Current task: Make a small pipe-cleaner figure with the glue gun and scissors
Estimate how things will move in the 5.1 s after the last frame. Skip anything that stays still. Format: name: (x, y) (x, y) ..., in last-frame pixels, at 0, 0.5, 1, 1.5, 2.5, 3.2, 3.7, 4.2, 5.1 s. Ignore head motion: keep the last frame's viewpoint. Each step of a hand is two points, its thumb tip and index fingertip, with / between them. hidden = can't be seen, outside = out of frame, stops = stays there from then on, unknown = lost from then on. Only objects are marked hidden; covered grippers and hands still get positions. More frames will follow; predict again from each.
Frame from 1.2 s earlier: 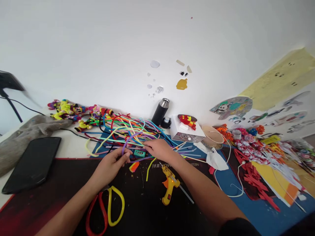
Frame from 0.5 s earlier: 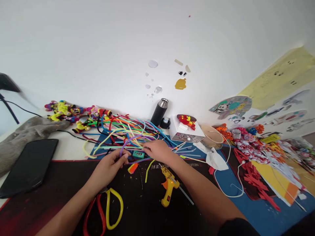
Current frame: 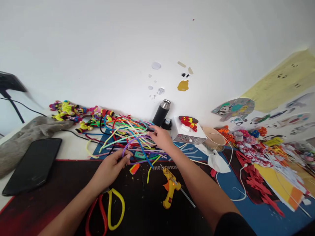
purple pipe cleaner: (131, 141) (131, 142) (129, 139) (126, 144) (131, 151) (135, 157) (136, 159) (137, 160) (138, 161)
bunch of multicolored pipe cleaners: (133, 131) (133, 133) (133, 135) (134, 135) (137, 123) (134, 127) (138, 123) stops
left hand: (130, 155)/(130, 160) (131, 155)/(131, 158) (130, 153)/(132, 147) (127, 151)/(129, 146) (126, 151)/(131, 151) (128, 157)/(134, 154) (128, 158)/(135, 154) (129, 159)/(135, 155) (130, 160)/(137, 157)
right hand: (148, 132)/(149, 128) (146, 136)/(145, 134) (145, 145)/(143, 139) (144, 144)/(141, 142) (150, 122)/(151, 124) (144, 143)/(145, 128) (148, 125)/(151, 131) (151, 130)/(151, 130) (149, 131)/(149, 129)

